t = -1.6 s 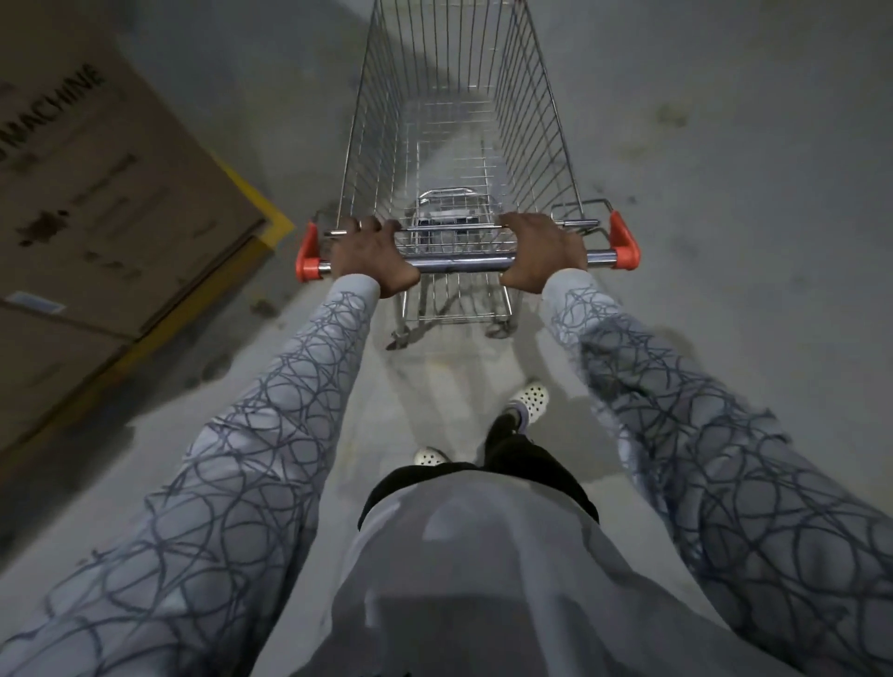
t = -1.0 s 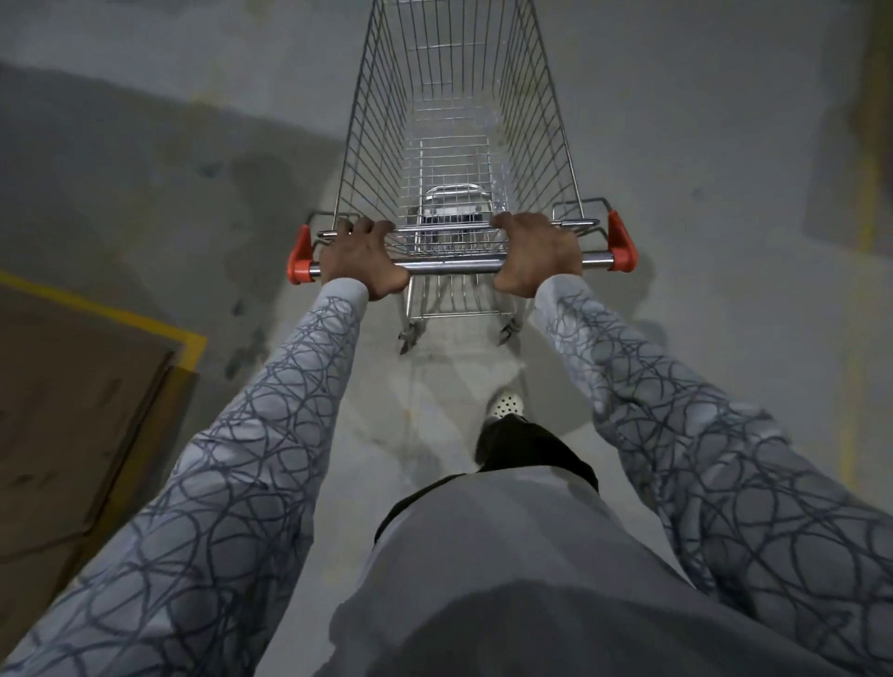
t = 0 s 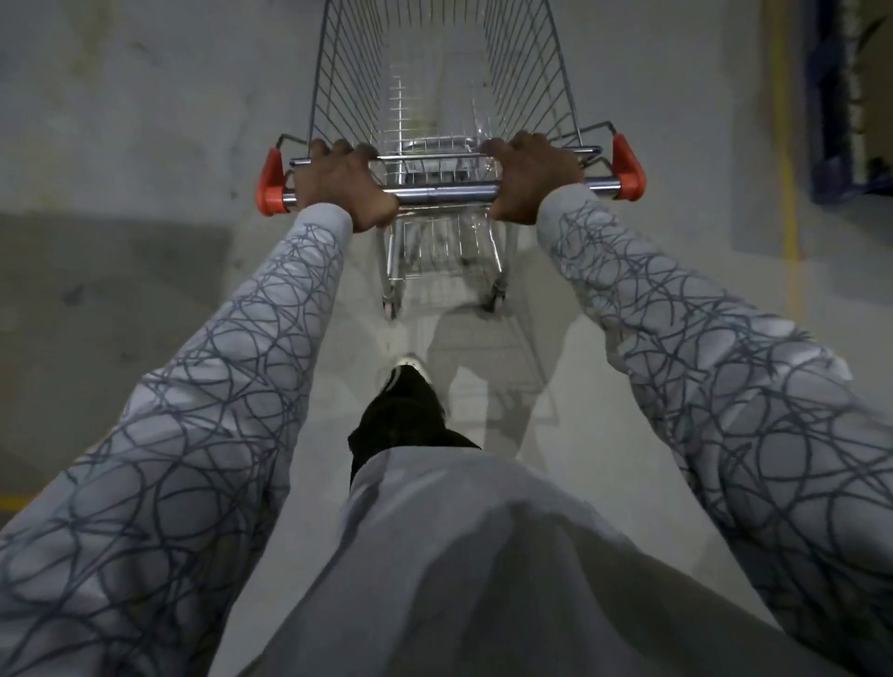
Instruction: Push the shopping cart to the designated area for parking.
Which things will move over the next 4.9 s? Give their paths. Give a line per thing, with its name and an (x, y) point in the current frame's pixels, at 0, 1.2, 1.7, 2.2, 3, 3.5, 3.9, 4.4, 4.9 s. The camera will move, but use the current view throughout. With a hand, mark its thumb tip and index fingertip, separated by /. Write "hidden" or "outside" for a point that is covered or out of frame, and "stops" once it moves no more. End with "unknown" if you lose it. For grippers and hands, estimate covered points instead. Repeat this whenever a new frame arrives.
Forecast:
wire shopping cart with one red front corner: (441, 98) outside outside outside outside outside outside outside outside
left hand: (385, 214)/(371, 161) outside outside outside outside outside outside outside outside
right hand: (485, 215)/(484, 146) outside outside outside outside outside outside outside outside

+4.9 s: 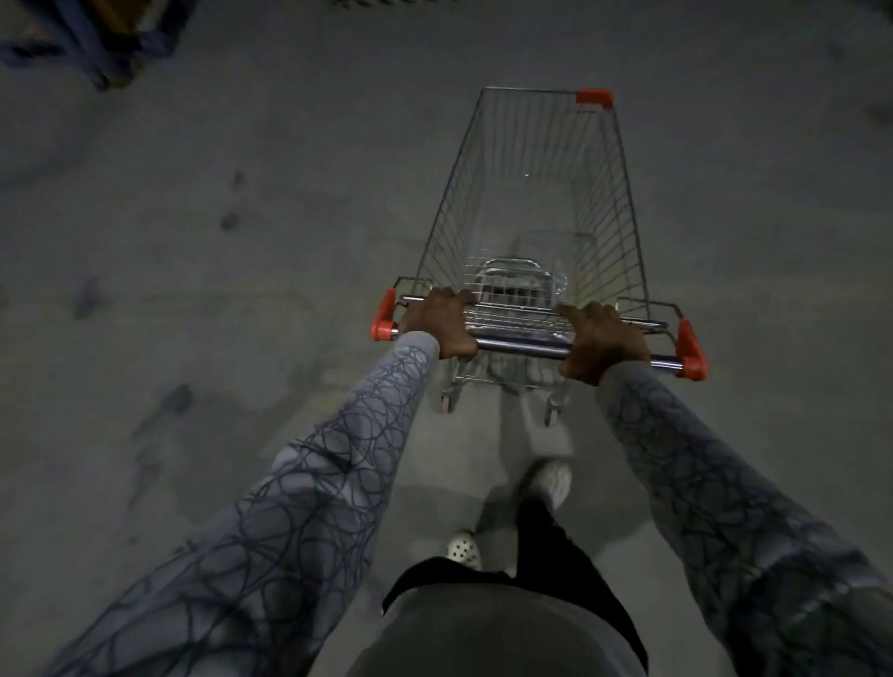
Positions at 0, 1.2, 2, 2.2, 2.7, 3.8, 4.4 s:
wire shopping cart with one red front corner: (527, 237) outside outside outside outside outside outside
left hand: (472, 354)/(476, 302) outside outside outside outside outside outside
right hand: (565, 364)/(560, 310) outside outside outside outside outside outside

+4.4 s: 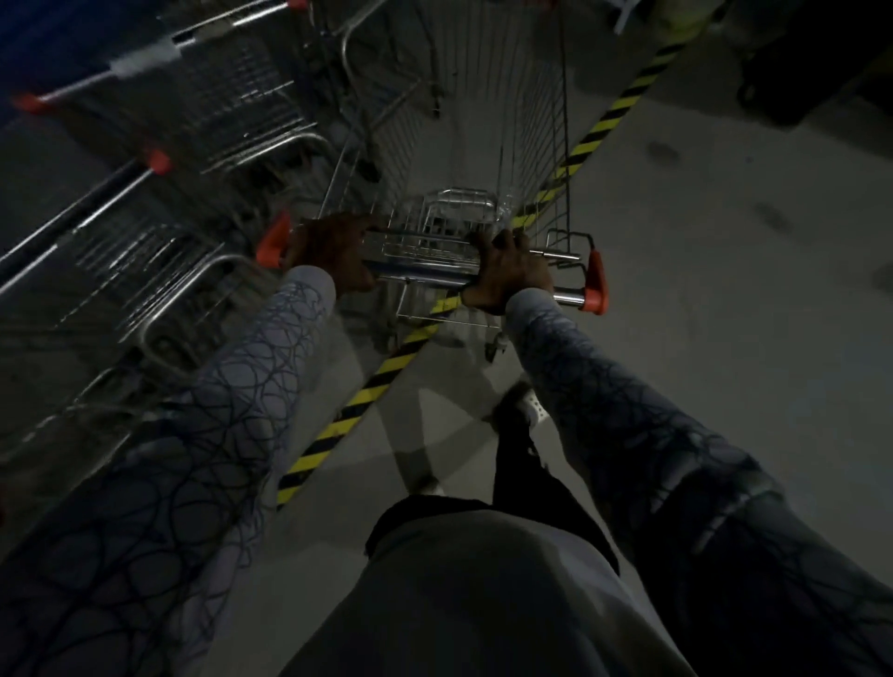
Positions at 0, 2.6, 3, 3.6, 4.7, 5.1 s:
wire shopping cart with one red front corner: (467, 151) outside outside outside outside outside
left hand: (371, 287)/(381, 233) outside outside outside outside outside

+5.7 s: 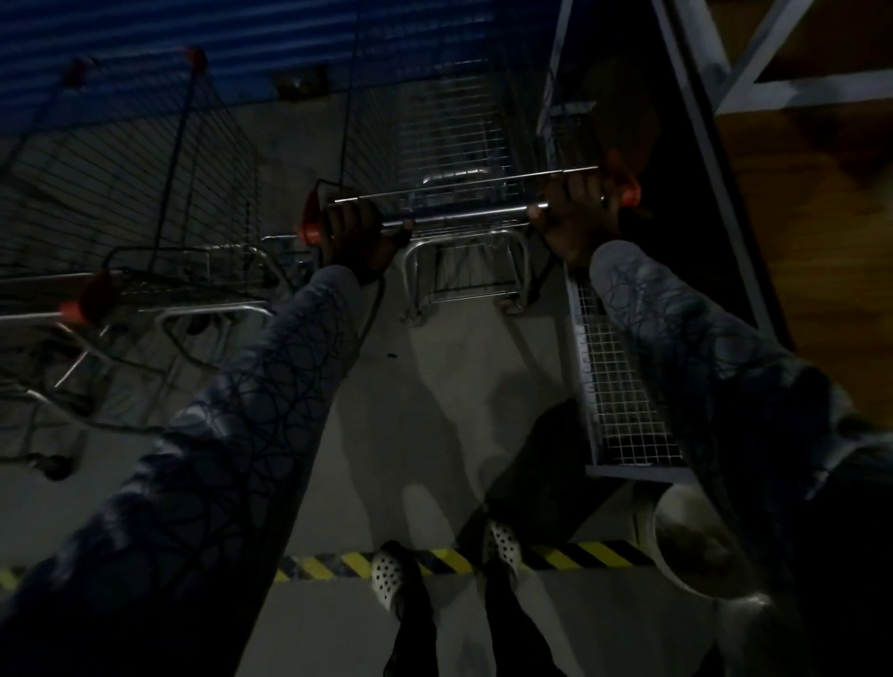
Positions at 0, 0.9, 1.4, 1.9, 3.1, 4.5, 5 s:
wire shopping cart with one red front corner: (449, 140) (477, 174) (484, 215) (474, 265) (493, 363) (495, 388) (511, 401)
left hand: (408, 230)/(369, 250) (446, 300)/(411, 276) (439, 398)/(388, 376) (406, 555)/(358, 503) outside outside outside
right hand: (533, 210)/(553, 190) (597, 283)/(614, 265) (597, 391)/(618, 369) (591, 546)/(610, 499) outside outside outside

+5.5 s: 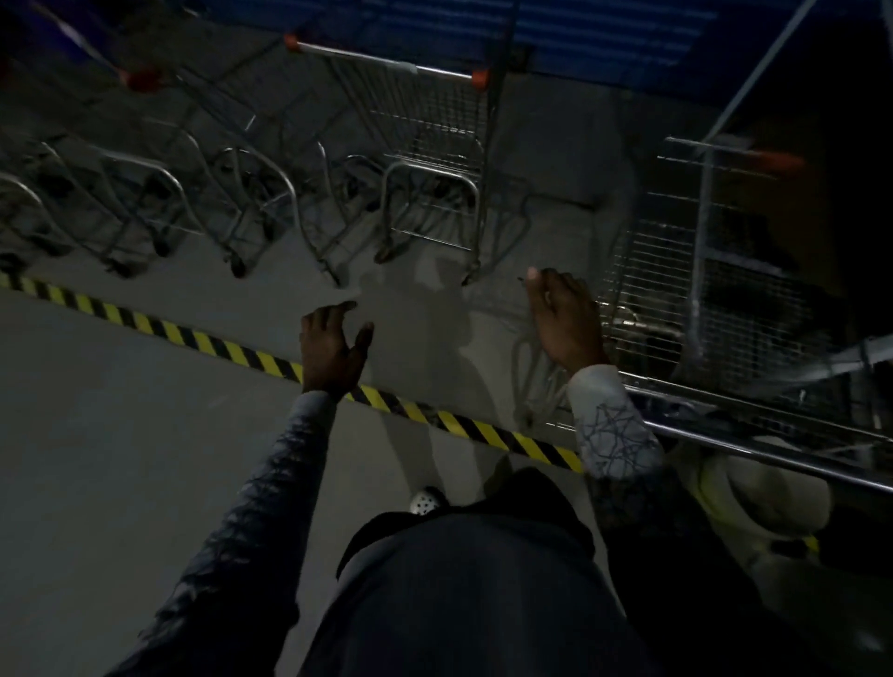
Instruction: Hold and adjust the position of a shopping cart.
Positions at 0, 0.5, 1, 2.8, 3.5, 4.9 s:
wire shopping cart with two red front corners and handle sticker: (426, 112) (426, 112) (444, 82) (516, 52) (525, 100) hidden
left hand: (368, 325)/(351, 312) (353, 194)/(345, 185) (366, 60)/(369, 43) (451, 19)/(442, 22) (453, 83)/(444, 77) unknown
right hand: (536, 273)/(533, 296) (438, 188)/(444, 216) (431, 74)/(449, 62) (549, 44)/(562, 35) (564, 109)/(576, 100) unknown

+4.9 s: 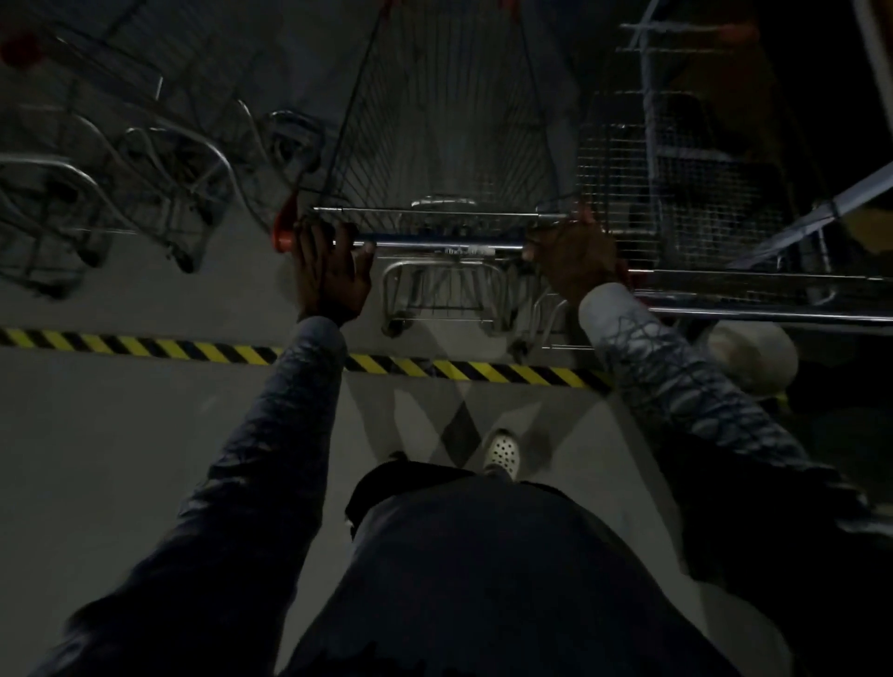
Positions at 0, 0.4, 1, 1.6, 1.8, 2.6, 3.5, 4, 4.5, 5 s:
wire shopping cart with one red front corner: (677, 195) (677, 195) (677, 195) (677, 195) (705, 200) (705, 202) (704, 189) (723, 174) (740, 160) (764, 144)
wire shopping cart with two red front corners and handle sticker: hidden (448, 186) (460, 190) (466, 187) (465, 183) (470, 188) (473, 190) (475, 186) (488, 180) (506, 164)

